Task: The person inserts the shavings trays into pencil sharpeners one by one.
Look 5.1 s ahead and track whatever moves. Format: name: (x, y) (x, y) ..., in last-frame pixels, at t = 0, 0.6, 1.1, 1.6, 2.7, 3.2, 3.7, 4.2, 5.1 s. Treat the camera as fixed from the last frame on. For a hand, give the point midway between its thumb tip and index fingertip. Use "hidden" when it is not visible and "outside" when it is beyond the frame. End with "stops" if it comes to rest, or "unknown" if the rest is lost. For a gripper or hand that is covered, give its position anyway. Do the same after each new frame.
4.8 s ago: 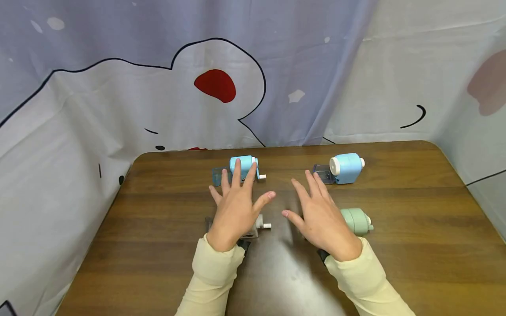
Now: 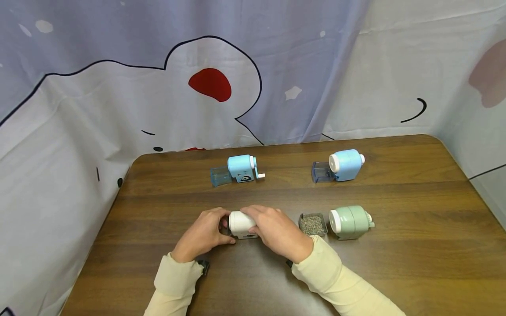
tray filled with shavings: (313, 225) (313, 225) (313, 225) (313, 225) (313, 225) (316, 225) (316, 224) (321, 224) (328, 224)
left hand: (233, 228) (238, 223) (240, 222) (236, 219) (310, 214) (307, 224) (305, 223) (311, 222) (319, 223)
right hand: (243, 219) (241, 219) (241, 219) (247, 211) (336, 204) (342, 218) (345, 219) (348, 217) (351, 216)

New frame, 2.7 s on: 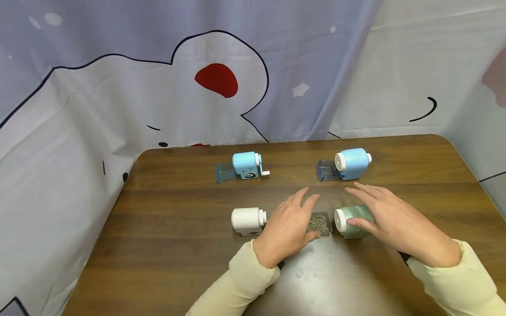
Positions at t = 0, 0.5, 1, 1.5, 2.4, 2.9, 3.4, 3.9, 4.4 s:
tray filled with shavings: (319, 224) (321, 224) (320, 223) (326, 223) (333, 224) (336, 224) (340, 227) (344, 229) hidden
left hand: (314, 213) (311, 223) (309, 222) (315, 221) (323, 222) (327, 225) (333, 225) (338, 223) (342, 218)
right hand: (342, 204) (348, 217) (350, 219) (354, 217) stops

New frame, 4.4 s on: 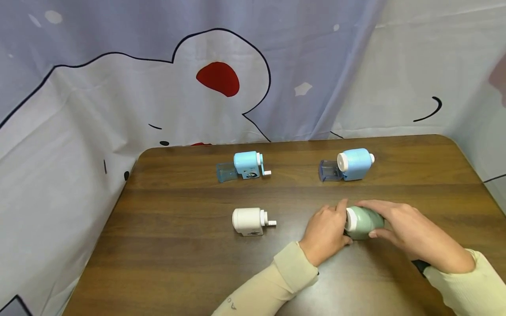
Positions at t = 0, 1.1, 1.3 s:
left hand: (344, 219) (306, 197) (268, 171)
right hand: (358, 218) (347, 208) (339, 187)

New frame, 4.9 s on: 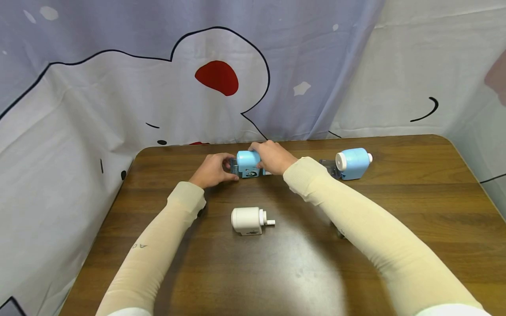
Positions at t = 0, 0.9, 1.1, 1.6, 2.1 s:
left hand: (235, 169) (241, 172) (241, 172) (242, 169) (237, 153)

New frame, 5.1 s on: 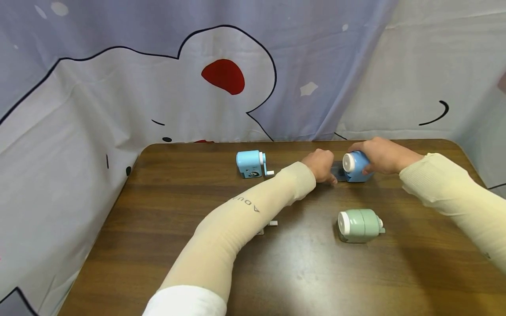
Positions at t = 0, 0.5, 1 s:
left hand: (328, 176) (333, 175) (338, 174)

